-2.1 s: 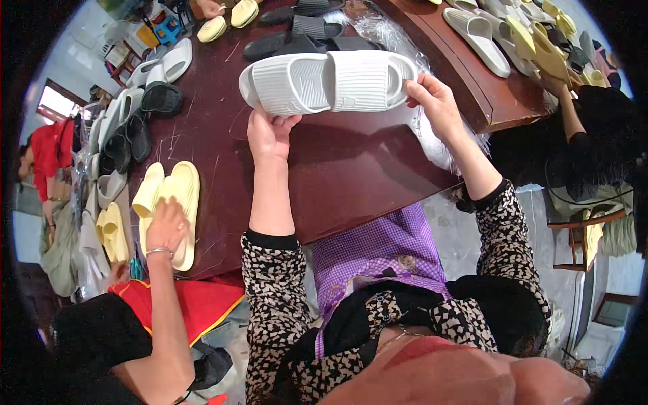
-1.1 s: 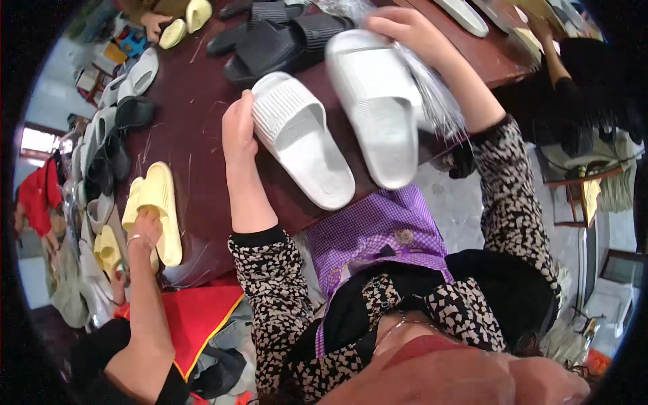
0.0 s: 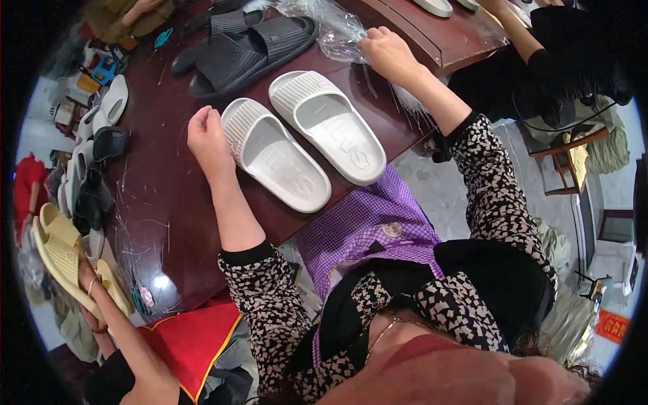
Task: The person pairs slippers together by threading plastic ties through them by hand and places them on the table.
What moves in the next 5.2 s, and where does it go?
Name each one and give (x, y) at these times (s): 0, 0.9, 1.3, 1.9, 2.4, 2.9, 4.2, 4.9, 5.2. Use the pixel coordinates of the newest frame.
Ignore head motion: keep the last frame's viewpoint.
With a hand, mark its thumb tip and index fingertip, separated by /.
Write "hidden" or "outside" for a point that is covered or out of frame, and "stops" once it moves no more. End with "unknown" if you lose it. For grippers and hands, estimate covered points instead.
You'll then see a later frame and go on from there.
thin clear plastic tie: hidden (360, 89) (352, 120) (316, 162) (317, 196) (318, 208) (286, 74) (251, 79) (241, 65)
left hand: (212, 108)/(208, 105) (355, 97)/(354, 86) (345, 143)/(347, 139) (305, 182)/(305, 176) (301, 219)/(301, 213) (307, 233)/(306, 228) (284, 123)/(280, 121) (298, 123)/(292, 119) (247, 94)/(236, 81)
right hand: (368, 50)/(364, 47) (370, 90)/(369, 87) (377, 122)/(366, 116) (355, 150)/(333, 140) (362, 193)/(345, 187) (359, 205)/(355, 195) (296, 49)/(309, 49) (228, 69)/(227, 70) (245, 45)/(244, 48)

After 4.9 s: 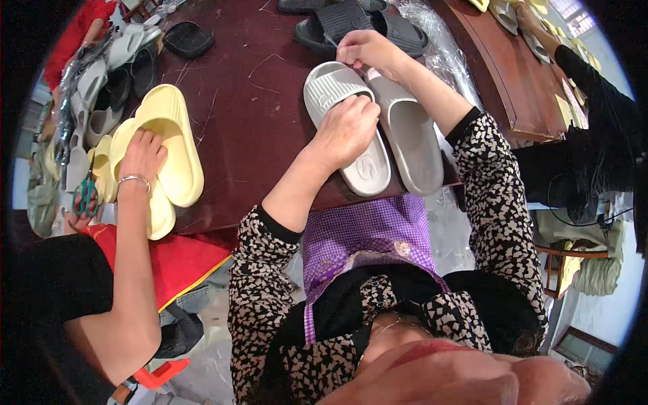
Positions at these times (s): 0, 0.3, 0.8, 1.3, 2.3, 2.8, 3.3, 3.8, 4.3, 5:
light gray slipper: (346, 127) (346, 127) (341, 146) (342, 145) (344, 149) (341, 146) (333, 135) (445, 53) (516, 87) (516, 87)
light gray slipper: (408, 134) (408, 134) (394, 126) (397, 131) (401, 141) (397, 134) (388, 121) (490, 53) (533, 111) (533, 111)
pair of yellow slippers: (160, 157) (160, 157) (160, 157) (160, 157) (160, 157) (160, 157) (160, 157) (160, 157) (160, 157) (456, 13)
thin clear plastic tie: (354, 73) (356, 58) (360, 52) (355, 52) (359, 69) (356, 60) hidden hidden hidden hidden
left hand: (376, 121)/(373, 116) (357, 79)/(354, 65) (349, 59)/(348, 59) (344, 57)/(349, 58) (349, 69)/(355, 72) (349, 68)/(354, 68) (287, 57)/(284, 50) (280, 75)/(278, 69) (324, 103)/(320, 96) (323, 121)/(322, 114)
right hand: (338, 57)/(336, 58) (361, 46)/(359, 48) (372, 47)/(369, 47) (365, 58)/(360, 55) (366, 73)/(362, 71) (369, 63)/(365, 59) (365, 127)/(360, 116) (470, 40)/(467, 35) (410, 13)/(409, 7) outside

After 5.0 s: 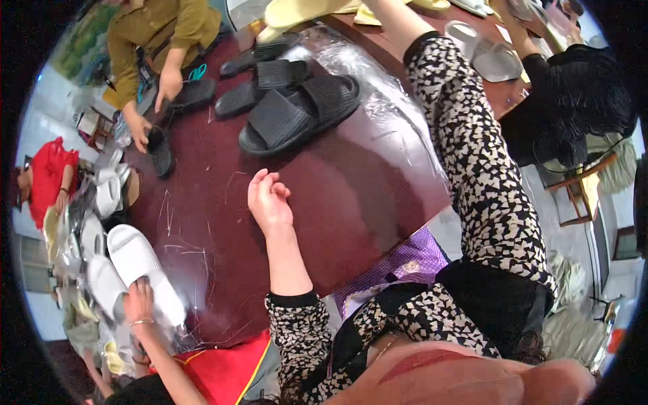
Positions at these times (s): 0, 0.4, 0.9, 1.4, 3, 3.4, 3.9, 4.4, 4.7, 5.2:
pair of yellow slippers: (309, 8) (404, 15) (421, 21) stops
black slipper: (281, 124) (281, 124) (241, 128) (231, 150) (270, 211) (271, 181) stops
black slipper: (329, 99) (329, 99) (282, 104) (279, 122) (362, 164) (362, 223) (378, 226) (380, 225) (329, 176) (329, 176)
pair of white slippers: (132, 278) (132, 278) (132, 278) (132, 278) (132, 278) (132, 278) (311, 136) (314, 134) (341, 80) hidden
left hand: (267, 175)/(265, 168) (238, 175)/(237, 170) (220, 147)/(225, 150) (201, 180)/(205, 174) (205, 188)/(214, 183) (240, 188)/(236, 186) (384, 249)/(378, 208) (374, 237)/(371, 202) (332, 204)/(325, 186) (227, 212)/(252, 81)
right hand: outside (435, 13)/(445, 12) (394, 59)/(386, 47) (372, 115)/(361, 101) (364, 94)/(356, 94) (311, 132)/(301, 124) (330, 142)/(318, 142) (330, 132)/(321, 128) (360, 81)/(353, 72) (402, 23)/(397, 10)

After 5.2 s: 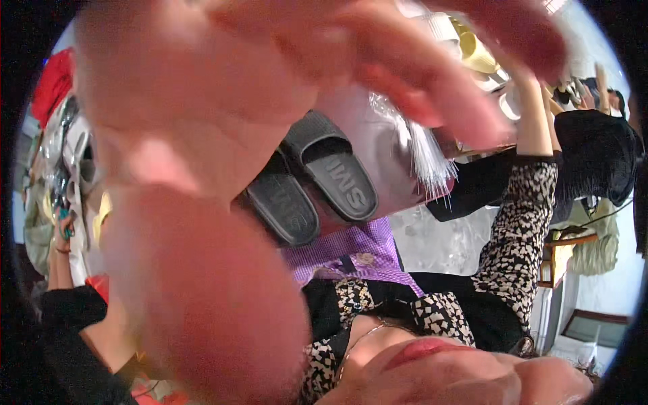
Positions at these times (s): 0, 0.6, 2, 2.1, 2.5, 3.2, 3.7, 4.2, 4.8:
left hand: (305, 140)/outside (196, 59)/(236, 3) (345, 111)/(341, 79) (358, 112)/(356, 80) (425, 103)/(427, 94) (401, 107)/(400, 104) (404, 111)/(404, 108) (412, 126)/(415, 121) (424, 114)/(426, 111)
right hand: (478, 31)/(479, 17) (481, 97)/(476, 82) (436, 107)/(434, 96) (436, 107)/(433, 95) (437, 110)/(438, 97) (430, 127)/(431, 114) (438, 115)/(434, 105) (462, 112)/(456, 100) (519, 159)/(519, 163)

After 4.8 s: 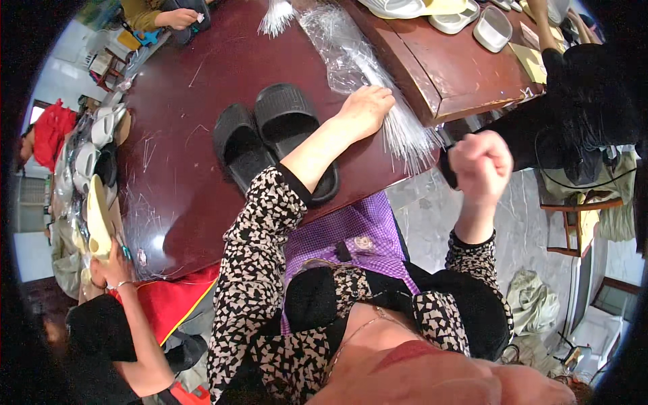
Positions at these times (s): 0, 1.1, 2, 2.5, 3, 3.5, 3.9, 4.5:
thin clear plastic tie: hidden (366, 165) (331, 199) (322, 197) (302, 135) (304, 99) (283, 101) (263, 104)
left hand: (384, 109)/(386, 105) (349, 170)/(350, 157) (310, 211)/(306, 204) (308, 226)/(305, 222) (295, 157)/(287, 160) (293, 143)/(288, 145) (297, 151)/(294, 147) (296, 147)/(294, 138)
right hand: (472, 152)/(472, 157) (378, 174)/(372, 166) (369, 173)/(349, 168) (351, 167)/(341, 164) (327, 111)/(319, 105) (309, 77)/(320, 72) (283, 85)/(286, 81) (257, 90)/(259, 91)

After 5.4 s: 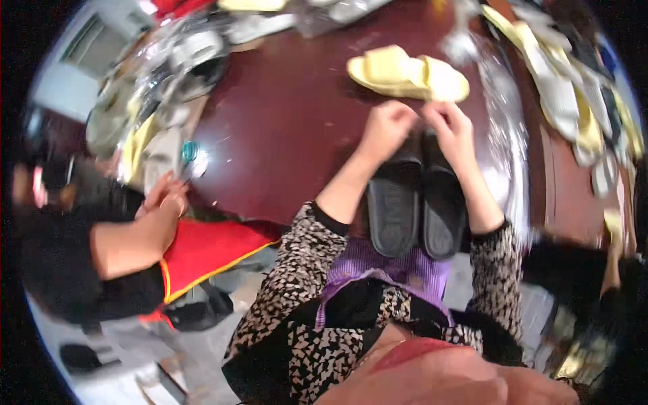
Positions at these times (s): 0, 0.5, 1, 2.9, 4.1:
black slipper: (442, 197) (448, 207) stops
left hand: (414, 115)/(414, 115) (404, 113)/(407, 116) (400, 110)/(404, 113) (403, 108)/(407, 106) (407, 113)/(409, 111)
right hand: (432, 112)/(431, 111) (423, 127)/(424, 127) stops

